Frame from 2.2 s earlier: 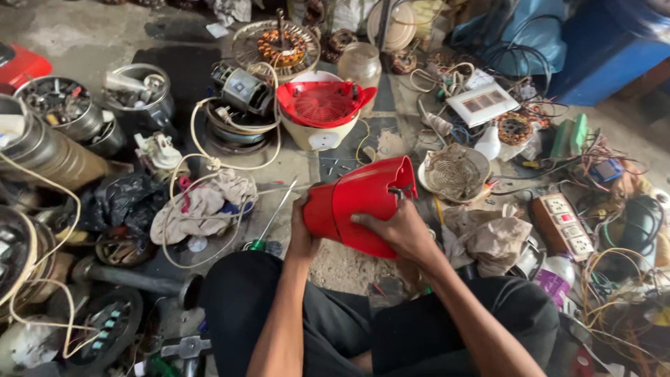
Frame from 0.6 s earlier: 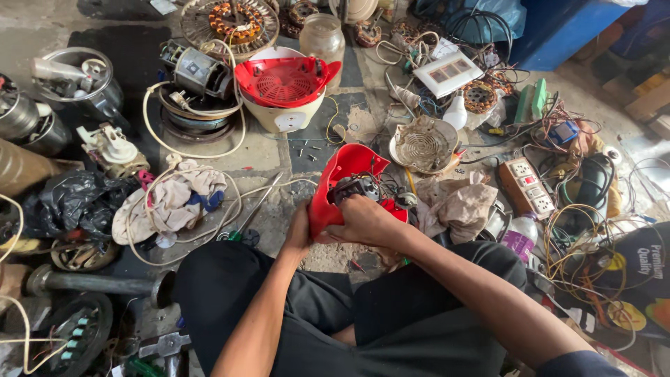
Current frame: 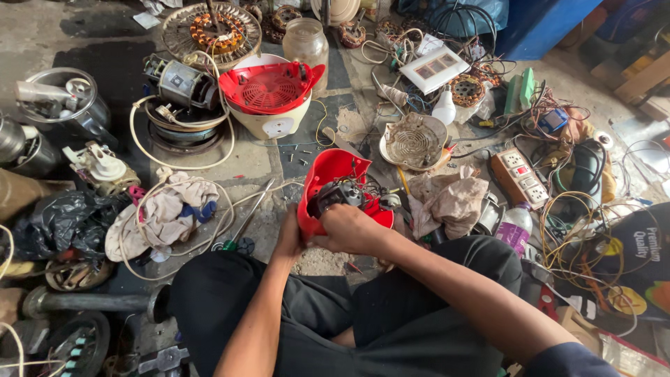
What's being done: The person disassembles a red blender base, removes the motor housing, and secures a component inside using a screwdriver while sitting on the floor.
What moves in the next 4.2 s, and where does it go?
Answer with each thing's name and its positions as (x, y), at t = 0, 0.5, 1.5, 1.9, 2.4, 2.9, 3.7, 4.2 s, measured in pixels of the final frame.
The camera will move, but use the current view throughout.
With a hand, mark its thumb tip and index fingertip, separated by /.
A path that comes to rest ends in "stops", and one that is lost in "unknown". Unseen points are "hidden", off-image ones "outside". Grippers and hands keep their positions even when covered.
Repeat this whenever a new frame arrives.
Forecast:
red blender housing with motor: (344, 196) (349, 200) (326, 214) (321, 212) (313, 207) (314, 214) stops
small metal screw: hidden hidden hidden hidden hidden hidden (278, 157) (250, 161)
left hand: (297, 203)/(314, 207) (300, 206)/(318, 210) (281, 202)/(308, 201) (266, 201)/(288, 199) (275, 201)/(290, 203) (270, 205)/(284, 207) (282, 155)/(279, 152) (248, 169)/(247, 169)
right hand: (313, 245)/(334, 229) (324, 242)/(344, 228) (302, 271)/(314, 259) (288, 272)/(301, 254) (367, 223)/(375, 203) (371, 241)/(373, 223) (400, 210)/(401, 211) (403, 207)/(403, 207)

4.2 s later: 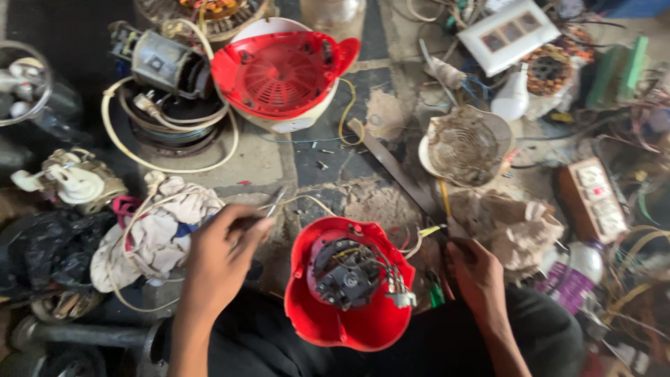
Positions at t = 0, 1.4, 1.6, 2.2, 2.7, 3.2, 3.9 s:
long yellow screwdriver with green handle: (445, 199) (439, 193) (443, 191) outside (587, 247) (463, 247) (470, 256)
small metal screw: (266, 208) hidden hidden hidden (276, 301) (302, 282) (311, 284)
left hand: (264, 222)/(262, 218) (171, 304)/(171, 292) (174, 301)/(173, 291) (189, 298)/(186, 288) (277, 309)/(272, 289) (293, 296)/(289, 281) (300, 297)/(298, 281)
right hand: (450, 246)/(448, 242) (440, 223)/(445, 215) (451, 215)/(459, 210) outside (552, 269)/(561, 220) (415, 254)/(426, 236) (426, 260)/(432, 242)

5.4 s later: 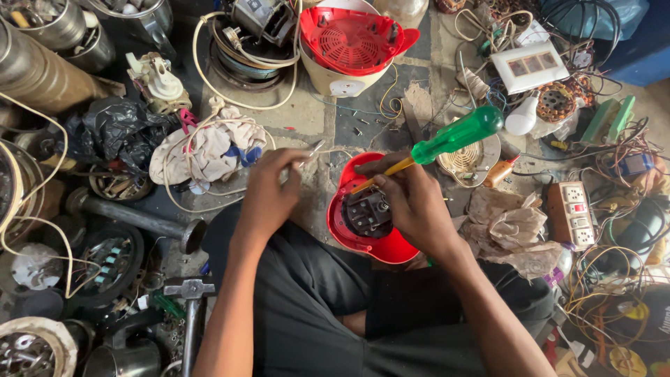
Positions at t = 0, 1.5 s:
long yellow screwdriver with green handle: (410, 160) (383, 172)
left hand: (297, 169)/(307, 156) (263, 189)/(266, 177)
right hand: (382, 179)/(382, 166) (359, 186)/(365, 178)

